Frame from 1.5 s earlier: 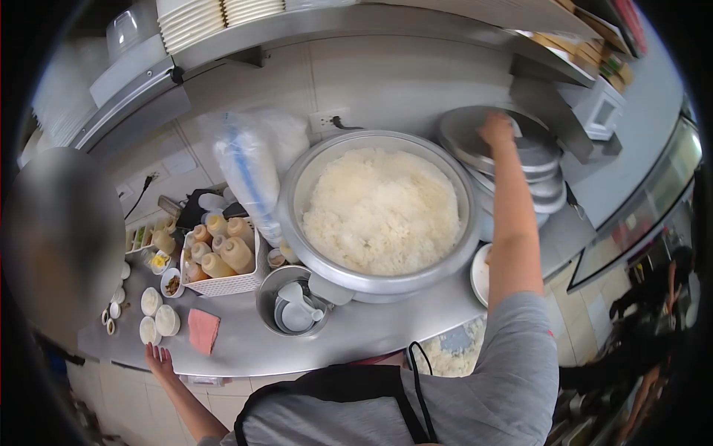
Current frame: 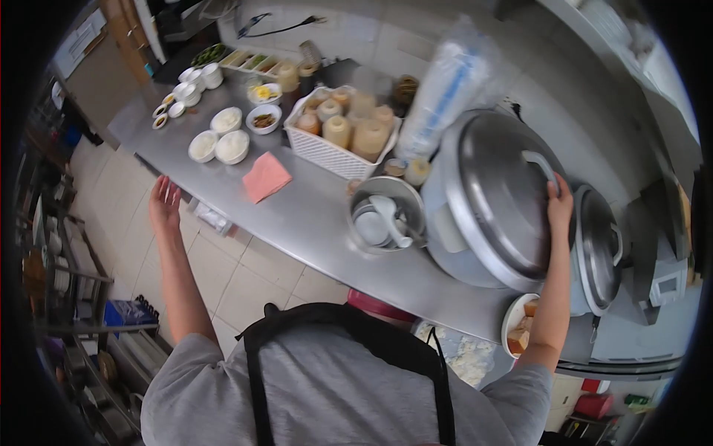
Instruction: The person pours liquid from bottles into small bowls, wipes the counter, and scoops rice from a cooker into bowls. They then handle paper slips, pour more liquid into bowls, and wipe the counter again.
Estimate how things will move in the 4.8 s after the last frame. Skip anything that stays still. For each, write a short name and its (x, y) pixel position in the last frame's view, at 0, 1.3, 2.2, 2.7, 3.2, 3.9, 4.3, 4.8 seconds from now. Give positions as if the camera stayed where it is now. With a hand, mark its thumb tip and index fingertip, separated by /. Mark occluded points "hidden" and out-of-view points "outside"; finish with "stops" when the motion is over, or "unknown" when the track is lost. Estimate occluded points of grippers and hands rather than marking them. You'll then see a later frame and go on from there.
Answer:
pink cleaning cloth: (266, 177) (169, 165) (182, 153) stops
white printed order slip: hidden (148, 4) (147, 5) (138, 57) outside outside hidden hidden
white printed order slip: hidden hidden hidden (159, 35) (147, 72) (149, 86) (146, 143) (121, 320)
white printed order slip: hidden hidden hidden (161, 14) (149, 74) (149, 88) (182, 107) (119, 320)
left hand: (156, 178)/(160, 174) (119, 150)/(125, 151) (142, 46)/(152, 47) (154, 28)/(164, 20) (142, 68)/(152, 59) (151, 84)/(162, 77) (179, 98)/(190, 104) (116, 308)/(127, 319)
right hand: (550, 180)/(555, 171) (166, 161)/(164, 159) outside (161, 52)/(164, 45) outside (141, 92)/(150, 70) (141, 156)/(143, 146) (117, 327)/(124, 329)

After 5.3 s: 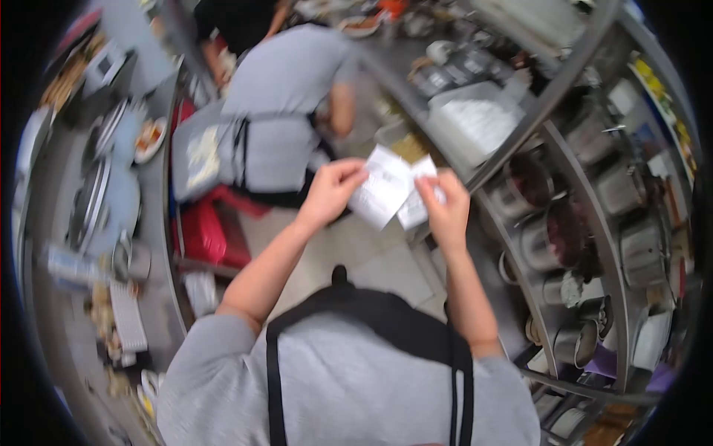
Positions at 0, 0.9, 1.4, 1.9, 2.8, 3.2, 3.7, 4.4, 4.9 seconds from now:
white printed order slip: (382, 186) outside hidden hidden hidden hidden hidden hidden hidden
white printed order slip: (417, 194) (560, 214) (578, 323) (515, 430) outside hidden hidden hidden hidden
left hand: (364, 171)/(366, 167) outside outside (530, 416)/(526, 417) outside (545, 436)/(543, 437) (561, 399)/(560, 396) outside outside
right hand: (419, 181)/(425, 183) (561, 224)/(562, 218) (567, 333)/(581, 333) (502, 442)/(516, 440) outside unknown

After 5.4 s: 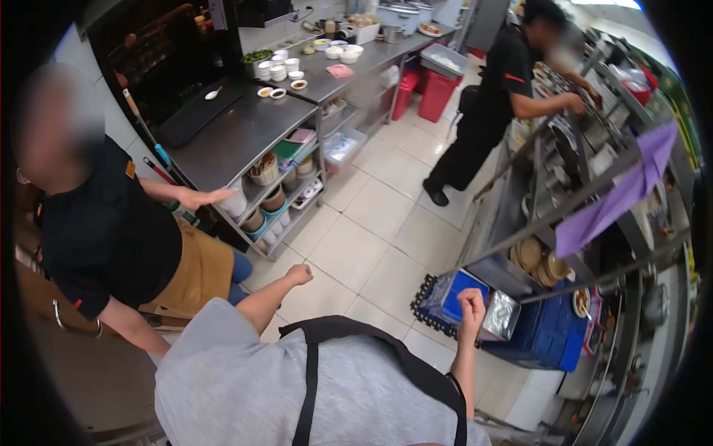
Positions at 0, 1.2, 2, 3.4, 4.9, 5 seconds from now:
pink cleaning cloth: (340, 71) (340, 71) (341, 67) (325, 68) stops
squeeze bottle of tan sauce: hidden hidden (378, 9) (374, 13) (351, 27) (350, 28)
small white sauce dish: hidden hidden hidden (297, 64) (326, 30) (325, 32)
left hand: (311, 276)/(308, 273) (360, 104)/(357, 105) (343, 62)/(340, 64) (293, 67)/(289, 69) (322, 36)/(319, 38) (321, 38)/(318, 39)
right hand: (463, 296)/(462, 298) (415, 91)/(414, 90) (345, 65)/(339, 59) (373, 12)/(374, 7) (341, 29)/(341, 40) (340, 30)/(341, 41)

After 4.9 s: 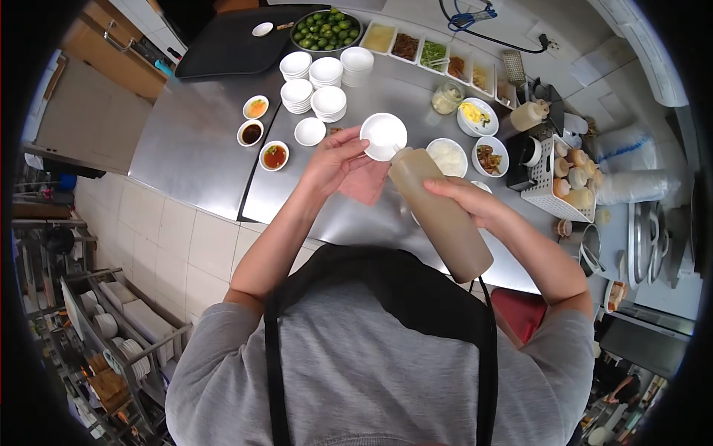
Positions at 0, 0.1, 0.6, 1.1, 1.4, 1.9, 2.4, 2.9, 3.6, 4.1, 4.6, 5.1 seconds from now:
squeeze bottle of tan sauce: (441, 214) (435, 212) (425, 205) (547, 177) (636, 195) (598, 206) hidden hidden (597, 208) stops
squeeze bottle of red sauce: (580, 162) (580, 162) (580, 162) (580, 162) (580, 162) (580, 162) (575, 158) (591, 162) (527, 140) (476, 148) (495, 159) (506, 172)
small white sauce dish: (383, 136) (377, 137) (369, 133) (328, 102) (229, 119) (213, 175) (229, 173) (235, 163) stops
small white sauce dish: (310, 132) (310, 132) (310, 132) (310, 132) (310, 132) (310, 132) (310, 132) (310, 132) (368, 136) (385, 156) (401, 160) (429, 161)
left hand: (366, 137)/(371, 126) (360, 137)/(366, 127) (351, 134)/(358, 126) (303, 107)/(310, 103) (217, 130)/(224, 125) (208, 179)/(212, 180) (221, 178)/(222, 177) (297, 124)/(289, 119) (352, 133)/(349, 126) (366, 148)/(371, 140) (383, 149)/(386, 142) (409, 151)/(417, 144)
right hand: (427, 180)/(415, 187) (420, 177)/(412, 188) (412, 169)/(406, 184) (541, 174)/(551, 145) (621, 184)/(644, 193) (602, 196)/(619, 212) (571, 164)/(582, 148) (597, 161)/(611, 154) (511, 157)/(546, 120) (472, 146)/(446, 124) (490, 155)/(471, 139) (502, 182)/(506, 146)

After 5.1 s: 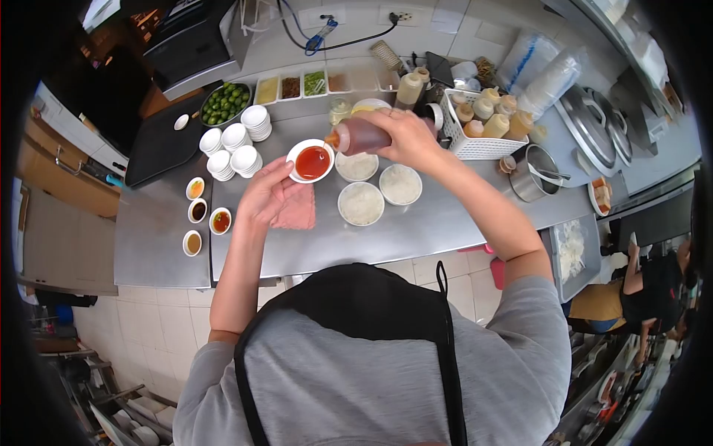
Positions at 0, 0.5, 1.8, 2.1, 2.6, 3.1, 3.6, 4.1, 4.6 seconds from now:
pink cleaning cloth: (293, 206) (293, 206) (304, 185) (312, 128) (310, 167) (396, 239) (459, 180) (530, 217) (488, 200)
squeeze bottle of red sauce: (373, 134) (492, 66) (478, 95) stops
small white sauce dish: (311, 161) (245, 186) (195, 265) (196, 263) (198, 253) stops
left hand: (289, 160)/(299, 153) (230, 191)/(235, 181) (188, 268)/(185, 267) (207, 282)/(181, 246) (204, 268)/(188, 232) (197, 232)/(178, 207) (315, 201)/(299, 166) (372, 218)/(334, 172) (374, 222)/(358, 174)
right hand: (378, 144)/(359, 114) (498, 52)/(513, 54) (300, 203)/(293, 189) (303, 140)/(302, 125) (294, 179)/(294, 163) (416, 259)/(397, 246) (458, 193)/(459, 176) (525, 225)/(527, 209) (470, 193)/(473, 178)

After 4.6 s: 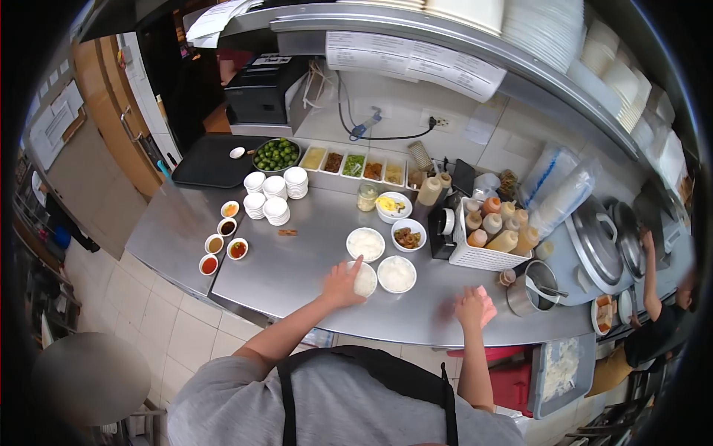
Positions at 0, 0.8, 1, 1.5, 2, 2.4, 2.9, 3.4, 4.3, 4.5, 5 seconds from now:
pink cleaning cloth: (477, 307) (477, 307) (477, 307) (477, 307) (477, 307) (477, 307) (475, 302) (310, 283) (403, 273) (326, 272) (279, 253)
white bowl of rice: (358, 280) (315, 272) (314, 258) (312, 219) stops
white bowl of rice: (397, 274) (361, 252) (352, 243) (349, 223) stops
white bowl of rice: (365, 244) (344, 222) (339, 214) (337, 195) stops
wooden clothespin: (287, 232) (287, 232) (287, 232) (287, 232) (287, 232) (287, 232) (287, 232) (287, 232) (288, 240) (285, 254) (265, 275)
left hand: (362, 298)/(361, 254) (310, 291)/(308, 250) (313, 276)/(307, 234) (318, 236)/(307, 204) (323, 268)/(317, 249) (318, 271)/(314, 259) (319, 252)/(315, 236) (302, 247)/(301, 245) (285, 240)/(285, 236) (280, 255)/(281, 252) (268, 276)/(267, 268)
right hand: (459, 296)/(466, 283) (381, 250)/(374, 251) (371, 240)/(365, 241) (393, 248)/(396, 246) (415, 243)/(416, 240) (426, 244)/(426, 241) (470, 296)/(482, 291) (313, 300)/(304, 280) (391, 284)/(399, 263) (321, 288)/(316, 266) (277, 268)/(269, 250)

